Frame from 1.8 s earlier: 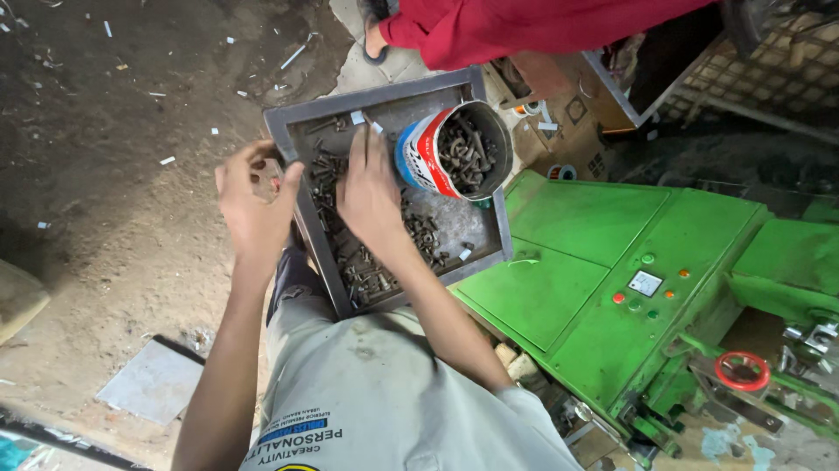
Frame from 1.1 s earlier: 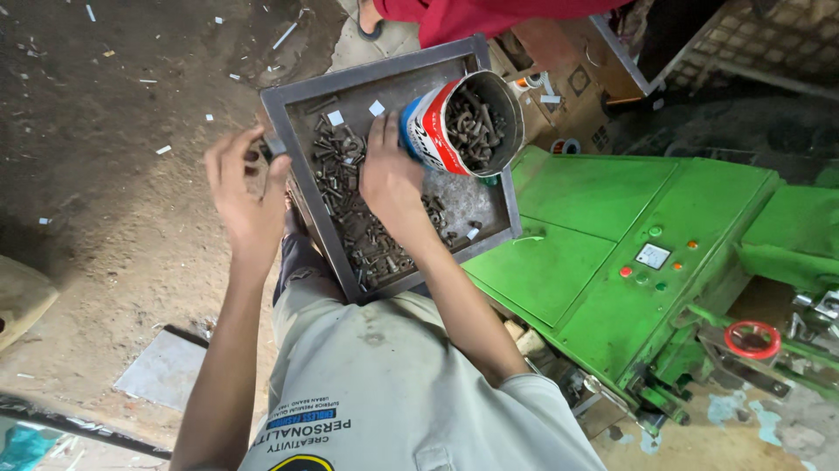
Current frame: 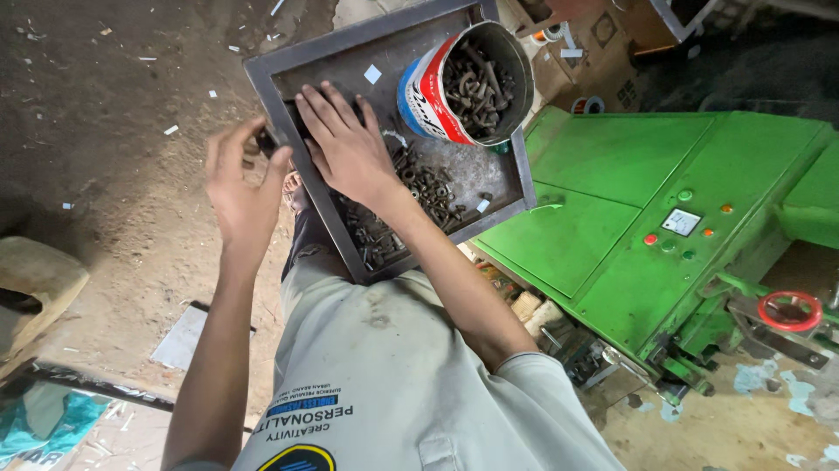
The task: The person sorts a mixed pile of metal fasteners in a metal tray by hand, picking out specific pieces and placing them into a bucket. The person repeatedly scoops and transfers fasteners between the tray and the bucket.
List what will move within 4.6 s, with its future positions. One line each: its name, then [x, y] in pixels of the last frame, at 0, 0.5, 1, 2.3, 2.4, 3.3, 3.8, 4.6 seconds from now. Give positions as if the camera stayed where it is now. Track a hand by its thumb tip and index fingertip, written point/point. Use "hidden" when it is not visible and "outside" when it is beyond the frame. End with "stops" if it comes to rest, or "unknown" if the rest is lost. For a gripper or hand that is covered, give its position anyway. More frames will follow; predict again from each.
square metal bracket: [266, 141] [302, 114] [334, 90] stops
bunch of metal bolts and nuts: [400, 199] [384, 190] [419, 200] [405, 200] [402, 198] [391, 199] [409, 192] [443, 191]
left hand: [289, 156]/[260, 121] [331, 118]/[333, 84] [374, 191]/[362, 142] [377, 216]/[380, 163] [380, 214]/[381, 166] [365, 193]/[370, 178] [347, 207]/[348, 197] [413, 173]/[443, 166]
right hand: [316, 148]/[306, 102] [385, 214]/[383, 190] [484, 206]/[481, 175] [386, 243]/[431, 174] [376, 235]/[421, 170] [384, 194]/[399, 164] [409, 173]/[420, 147] [455, 187]/[463, 167]

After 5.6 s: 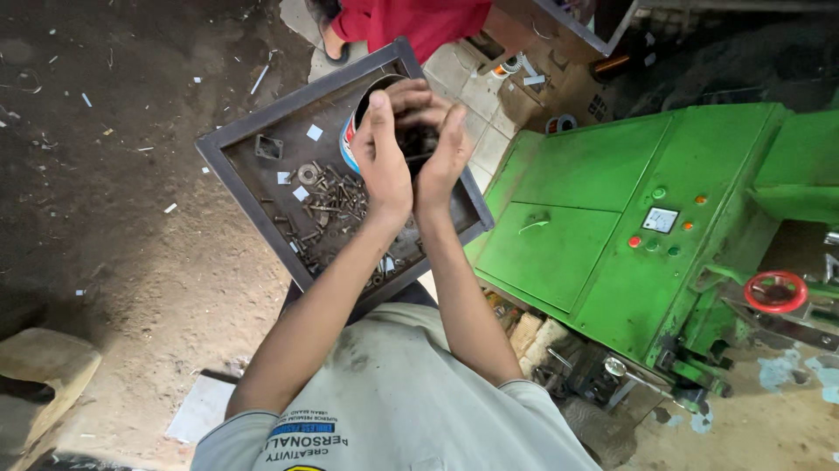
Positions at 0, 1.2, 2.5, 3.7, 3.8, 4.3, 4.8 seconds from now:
bunch of metal bolts and nuts: [414, 139] [348, 254] [318, 253] [326, 265] [323, 264] [330, 258] [346, 261]
left hand: [373, 101]/[420, 102] [361, 109]/[366, 80] [319, 174]/[306, 141] [298, 246]/[281, 221] [290, 238]/[271, 210] [295, 322]/[295, 295] [275, 329]/[272, 301]
right hand: [459, 114]/[405, 124] [373, 124]/[402, 72] [340, 228]/[336, 205] [316, 221]/[317, 185] [333, 233]/[331, 202] [320, 271]/[321, 218] [286, 235]/[261, 198]

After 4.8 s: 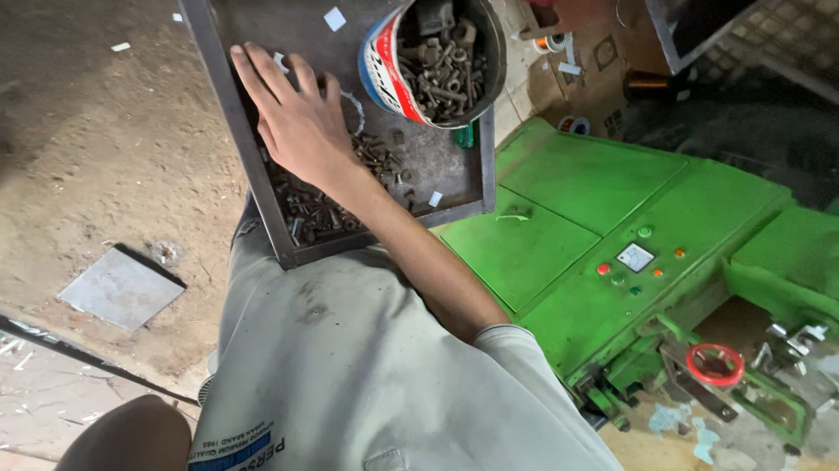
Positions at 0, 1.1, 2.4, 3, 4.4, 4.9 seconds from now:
bunch of metal bolts and nuts: [334, 183] [332, 171] [344, 167] [324, 165] [301, 151] [307, 152]
left hand: [227, 256]/[234, 221] [297, 231]/[284, 167] [333, 201]/[332, 160] [320, 196]/[303, 139] [284, 182]/[276, 146] [290, 186]/[286, 164]
right hand: [262, 120]/[243, 58] [388, 191]/[398, 143] [356, 187]/[365, 145] [313, 207]/[317, 129] [300, 160]/[301, 133] [308, 152]/[314, 122]

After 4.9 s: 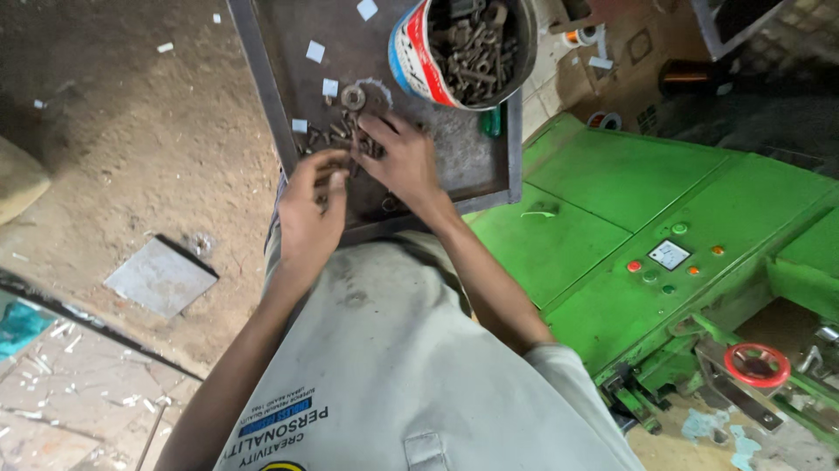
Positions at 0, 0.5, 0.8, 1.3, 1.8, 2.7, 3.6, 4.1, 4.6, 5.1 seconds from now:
bunch of metal bolts and nuts: [354, 147] [425, 174] [460, 132] [484, 34] [385, 154] stops
left hand: [339, 178]/[336, 157] [379, 143]/[435, 123] [430, 76]/[493, 64] outside outside [487, 107]/[487, 58] [279, 157]/[281, 148] [321, 180]/[321, 160] [339, 159]/[342, 135] [304, 157]/[295, 134]
right hand: [355, 147]/[363, 117] [421, 178]/[439, 157] [541, 157]/[499, 95] [633, 51]/outside [566, 164]/[531, 144] [356, 196]/[369, 154] [346, 102]/[359, 98] [435, 121]/[437, 123] [481, 41]/[489, 26] [351, 152]/[324, 108]

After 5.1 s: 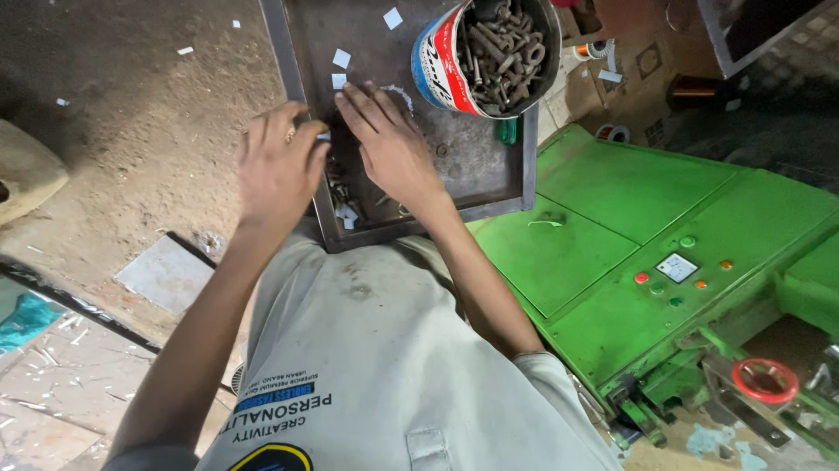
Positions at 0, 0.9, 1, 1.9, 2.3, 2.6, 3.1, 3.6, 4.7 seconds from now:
bunch of metal bolts and nuts: [401, 155] [399, 161] [396, 162] [341, 181] [335, 180] [357, 188] [349, 175] [355, 179] [359, 185]
left hand: [323, 151]/[316, 128] [356, 175]/[362, 165] [362, 185]/[369, 171] [321, 199]/[322, 184] [337, 218]/[328, 206] [347, 191]/[337, 186] [287, 177]/[281, 171] [325, 186]/[317, 159] [339, 192]/[337, 188]
right hand: [369, 149]/[346, 103] [414, 171]/[430, 129] [398, 169]/[430, 122] [353, 202]/[330, 156] [354, 199]/[337, 154] [357, 211]/[352, 152] [341, 222]/[335, 193] [360, 208]/[363, 176] [362, 203]/[352, 151]

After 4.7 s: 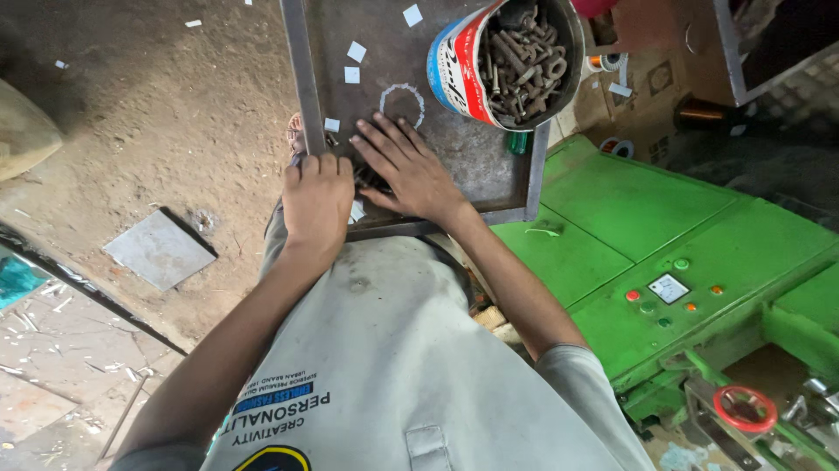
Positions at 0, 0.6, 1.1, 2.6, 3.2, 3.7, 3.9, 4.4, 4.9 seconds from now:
bunch of metal bolts and nuts: [363, 173] [350, 159] [355, 157] [372, 127] [414, 143] stops
left hand: [341, 178]/[339, 174] [339, 163]/[329, 142] [345, 158]/[332, 135] [288, 171]/[283, 163] [397, 206]/[397, 195] [370, 208]/[383, 195] [392, 210]/[411, 203] [395, 202]/[408, 191] [373, 189]/[376, 171]
right hand: [364, 192]/[359, 136] [355, 186]/[355, 128] [353, 189]/[362, 120] [361, 106]/[375, 111] [514, 71]/[510, 80] [519, 7]/outside [529, 110]/[534, 98] [422, 216]/[434, 203] [419, 208]/[422, 194]

